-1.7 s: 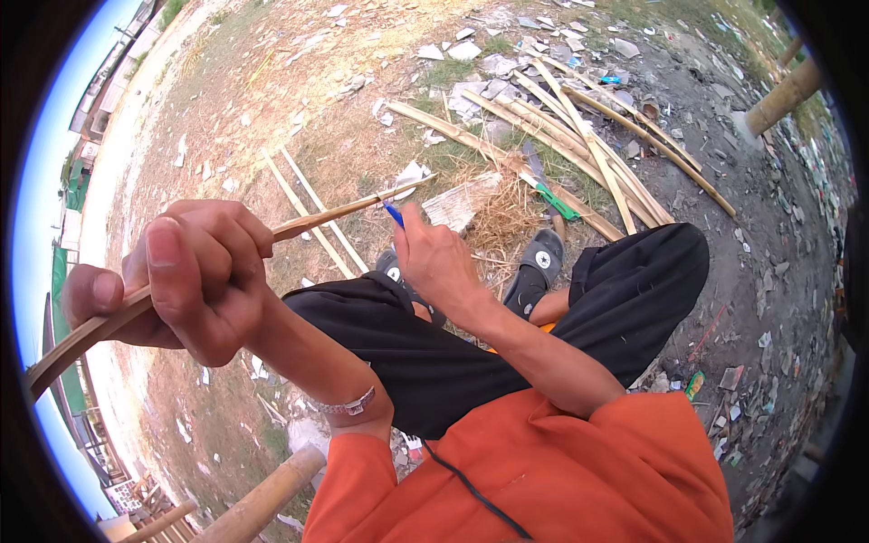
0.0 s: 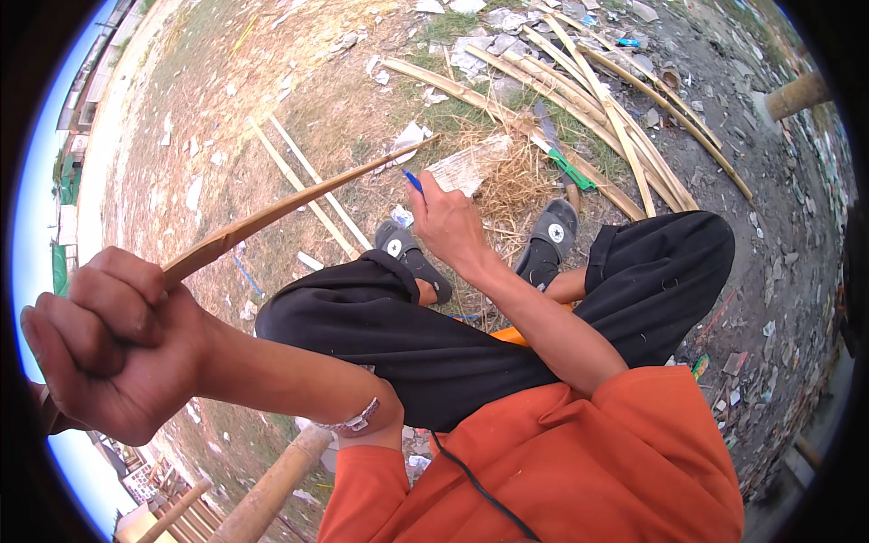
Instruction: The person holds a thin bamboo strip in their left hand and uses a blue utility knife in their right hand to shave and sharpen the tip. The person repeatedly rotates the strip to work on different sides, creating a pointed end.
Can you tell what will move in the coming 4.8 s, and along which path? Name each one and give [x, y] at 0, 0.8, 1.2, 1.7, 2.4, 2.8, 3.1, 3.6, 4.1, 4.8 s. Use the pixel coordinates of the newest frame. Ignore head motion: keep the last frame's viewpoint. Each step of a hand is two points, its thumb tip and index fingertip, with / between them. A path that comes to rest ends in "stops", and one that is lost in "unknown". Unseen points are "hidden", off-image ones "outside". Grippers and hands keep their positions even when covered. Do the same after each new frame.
thin bamboo strip: [224, 240] [186, 262] [165, 263] [206, 304] [242, 313] [254, 322] [259, 317] [243, 306] [217, 286] [203, 298]
blue utility knife: [413, 181] [422, 160] [486, 171] [363, 221] [356, 230] [387, 219] [390, 221] [377, 211] [390, 194] [399, 192]
right hand: [420, 187]/[430, 189] [428, 170]/[438, 168] [478, 186]/[487, 181] [377, 260]/[387, 238] [383, 266]/[397, 241] [402, 250]/[415, 228] [409, 258]/[421, 239] [405, 242]/[413, 227] [397, 221]/[409, 208] [413, 209]/[424, 201]

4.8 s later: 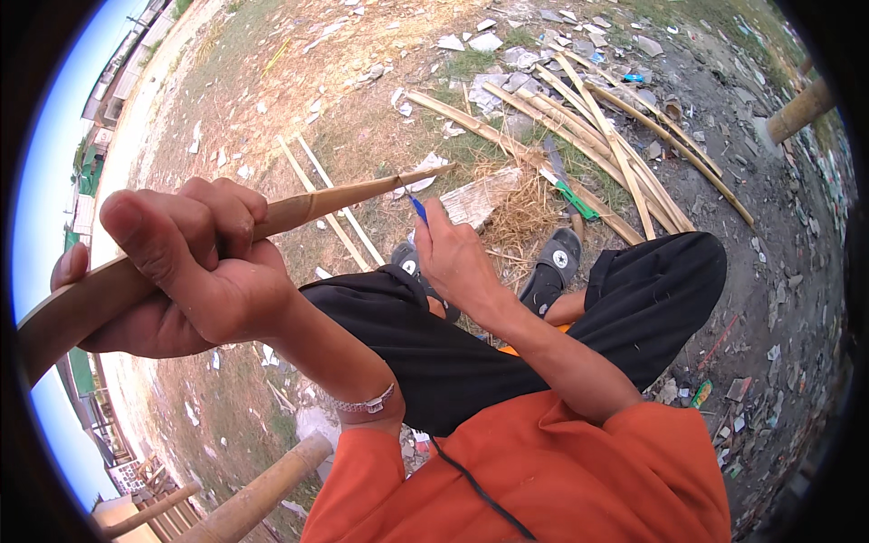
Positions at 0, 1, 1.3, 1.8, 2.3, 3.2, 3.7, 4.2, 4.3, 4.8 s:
thin bamboo strip: [299, 209] [306, 189] [300, 194] [288, 188] [271, 203] [289, 216] [292, 215] [298, 213] [308, 204] [289, 208]
blue utility knife: [418, 208] [449, 198] [448, 195] [492, 204] [389, 213] [401, 207] [431, 203] [430, 194] [450, 191] [439, 186]
left hand: [128, 208]/[81, 242] [117, 199]/[137, 260] [105, 195]/[145, 261] [105, 211]/[82, 236] [121, 232]/[78, 252] [137, 223]/[85, 256] [144, 214]/[87, 248] [145, 213]/[85, 254] [144, 208]/[85, 246] [129, 217]/[83, 246]
right hand: [430, 223]/[440, 217] [442, 211]/[451, 208] [449, 202]/[455, 202] [484, 212]/[493, 210] [404, 219]/[408, 232] [405, 219]/[419, 220] [426, 213]/[439, 219] [439, 199]/[449, 207] [447, 196]/[457, 204] [443, 189]/[454, 196]

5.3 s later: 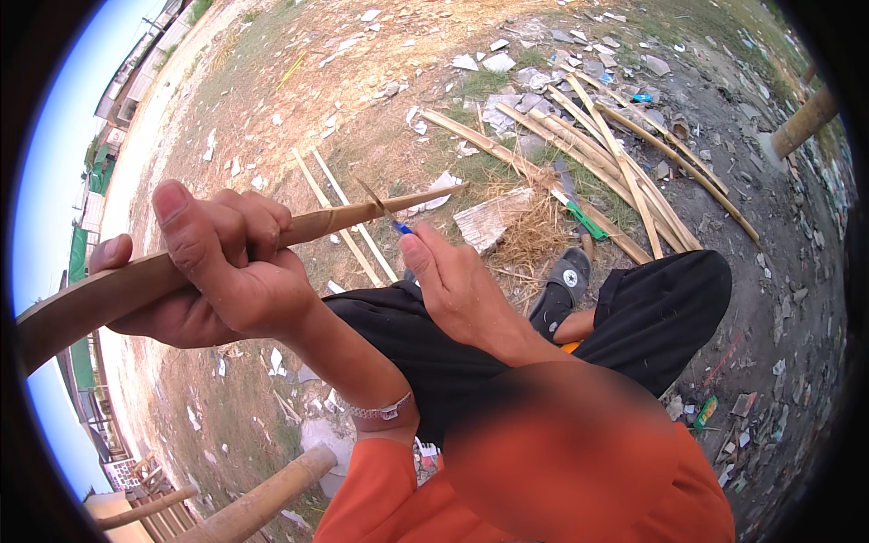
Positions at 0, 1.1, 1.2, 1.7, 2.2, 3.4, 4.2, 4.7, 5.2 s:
thin bamboo strip: [315, 224] [327, 238] [322, 240] [307, 246] [339, 237] [332, 231] [320, 226] [288, 235] [280, 206]
blue utility knife: [401, 228] [410, 232] [413, 232] [451, 241] [440, 217] [441, 210] [462, 203] [500, 213] [465, 203]
left hand: [175, 194]/[123, 235] [188, 219]/[121, 247] [181, 217]/[119, 246] [173, 227]/[120, 255] [190, 238]/[132, 268] [176, 225]/[126, 252] [179, 232]/[124, 254] [151, 215]/[124, 238] [102, 306]/[85, 192]
right hand: [415, 239]/[422, 254] [415, 243]/[430, 250] [412, 242]/[426, 249] [449, 248]/[463, 257] [443, 226]/[454, 237] [449, 215]/[460, 223] [461, 207]/[474, 213] [497, 209]/[497, 223] [470, 211]/[472, 238]

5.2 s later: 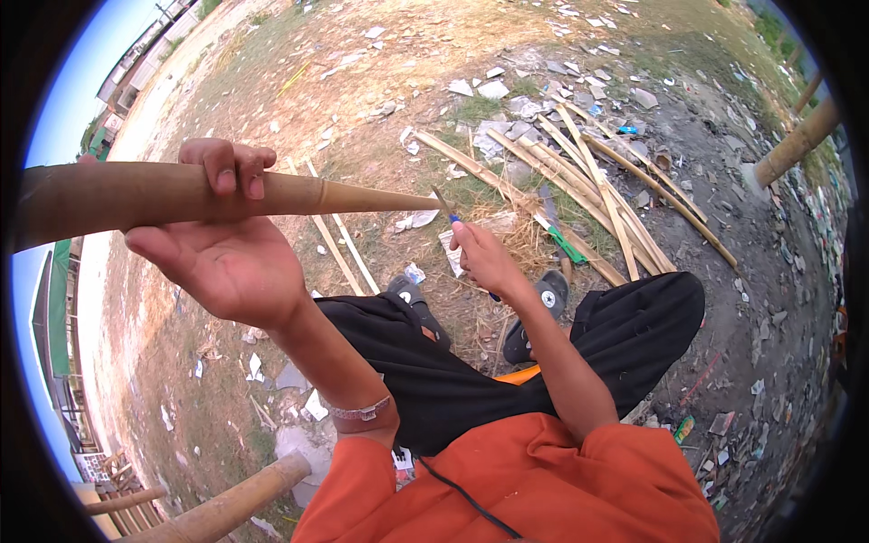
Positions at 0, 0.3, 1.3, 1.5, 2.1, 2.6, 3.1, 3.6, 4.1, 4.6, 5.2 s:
thin bamboo strip: [306, 195] [308, 182] [308, 236] [355, 230] [377, 230] [383, 231] [394, 235] [397, 222] [385, 206] [372, 222] [374, 236]
blue utility knife: [454, 220] [449, 231] [402, 235] [402, 254] [426, 261] [392, 262] [415, 237] [453, 227] [500, 244] [405, 250] [415, 235]
left hand: [127, 256]/[121, 150] [143, 220]/[140, 129] [225, 220]/[206, 214] [202, 259]/[217, 231] [195, 388]/[257, 287] [181, 365]/[247, 286] [202, 385]/[271, 298] [214, 386]/[275, 298] [185, 366]/[245, 284] [179, 363]/[240, 276] [181, 354]/[223, 274]
right hand: [459, 227]/[458, 253] [456, 240]/[454, 263] [409, 259]/[419, 262] [402, 274]/[418, 275] [430, 279]/[440, 274] [405, 281]/[414, 273] [432, 258]/[440, 254] [455, 241]/[460, 239] [488, 249]/[493, 249] [411, 268]/[421, 263] [421, 257]/[428, 252]

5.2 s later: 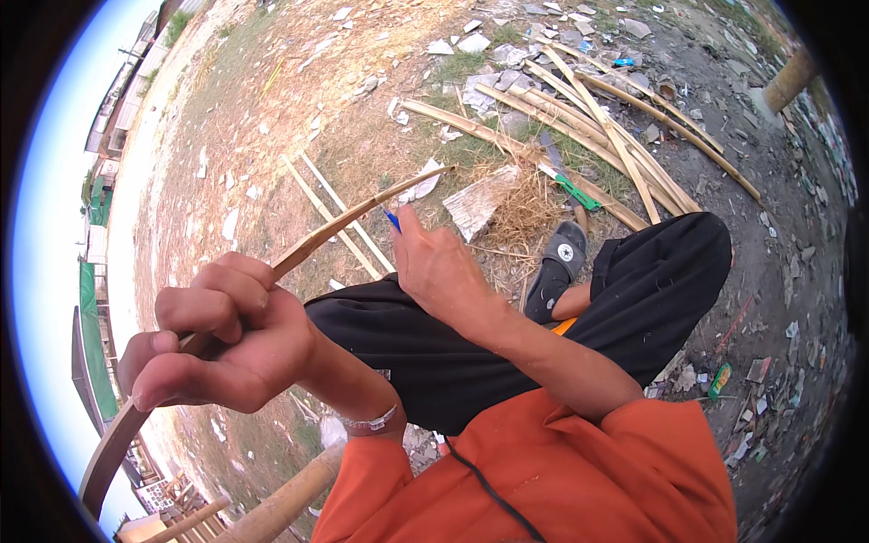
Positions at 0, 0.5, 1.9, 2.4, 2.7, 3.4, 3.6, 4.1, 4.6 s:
thin bamboo strip: [296, 255] [310, 253] [297, 258] [278, 270] [277, 266] [312, 250] [303, 239] [288, 242] [286, 245]
blue utility knife: [392, 219] [411, 211] [367, 247] [352, 242] [374, 227] [424, 200] [498, 216] [437, 207] [437, 195]
left hand: [147, 410]/[163, 334] [130, 396]/[173, 336] [147, 411]/[170, 340] [125, 379]/[161, 324] [129, 379]/[158, 312] [154, 416]/[191, 349] [142, 413]/[176, 343] [131, 398]/[145, 325] [129, 401]/[148, 334]
right hand: [403, 241]/[411, 234] [423, 211]/[433, 207] [374, 266]/[388, 259] [373, 258]/[388, 249] [393, 245]/[403, 242] [435, 214]/[443, 214] [498, 226]/[501, 224] [436, 216]/[448, 220] [437, 200]/[446, 202]

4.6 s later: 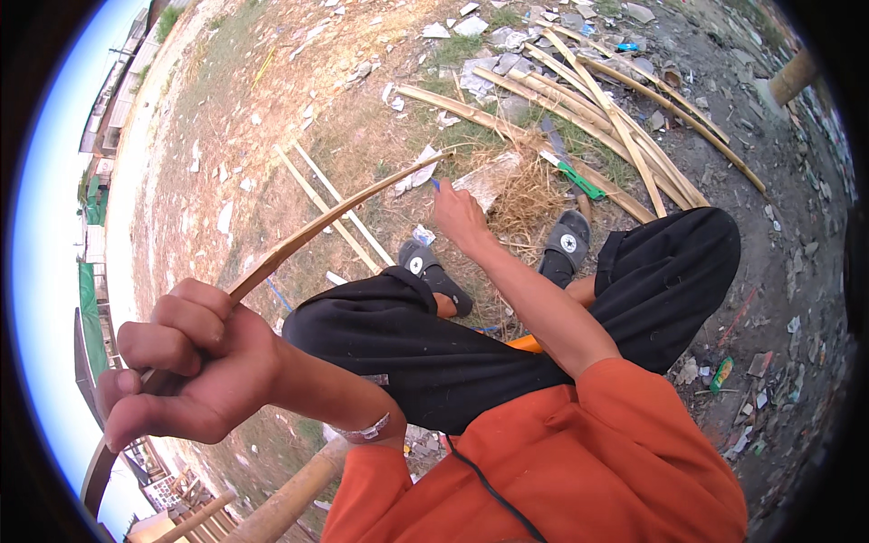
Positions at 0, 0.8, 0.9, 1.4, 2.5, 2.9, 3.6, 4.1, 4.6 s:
thin bamboo strip: [266, 266] [241, 287] [248, 294] [253, 326] [247, 323] [248, 318] [241, 292] [259, 265] [267, 286]
blue utility knife: [436, 185] [397, 209] [363, 253] [353, 276] [379, 237] [392, 212] [417, 187] [431, 179] [443, 189]
left hand: [124, 448]/[130, 381] [135, 457]/[141, 386] [137, 459]/[142, 384] [146, 448]/[152, 378] [138, 444]/[139, 368] [142, 446]/[143, 369] [140, 454]/[138, 383] [148, 478]/[151, 405] [197, 526]/[181, 435]
right hand: [436, 191]/[445, 192] [409, 231]/[421, 228] [373, 275]/[384, 254] [363, 301]/[376, 282] [383, 257]/[394, 244] [397, 231]/[412, 225] [428, 199]/[437, 193] [443, 188]/[451, 184] [451, 208]/[463, 209]

